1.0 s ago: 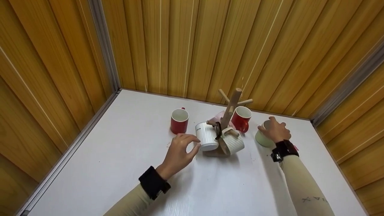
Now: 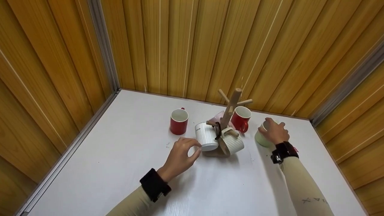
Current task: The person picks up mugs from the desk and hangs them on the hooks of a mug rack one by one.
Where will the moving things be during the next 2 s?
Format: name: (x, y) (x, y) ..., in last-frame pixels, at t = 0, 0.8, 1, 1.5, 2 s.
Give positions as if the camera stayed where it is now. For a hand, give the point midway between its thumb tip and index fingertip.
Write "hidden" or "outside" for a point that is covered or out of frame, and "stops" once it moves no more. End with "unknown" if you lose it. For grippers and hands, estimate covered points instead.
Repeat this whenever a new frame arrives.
left hand: (204, 151) (208, 154) (210, 155) (215, 157) (216, 154)

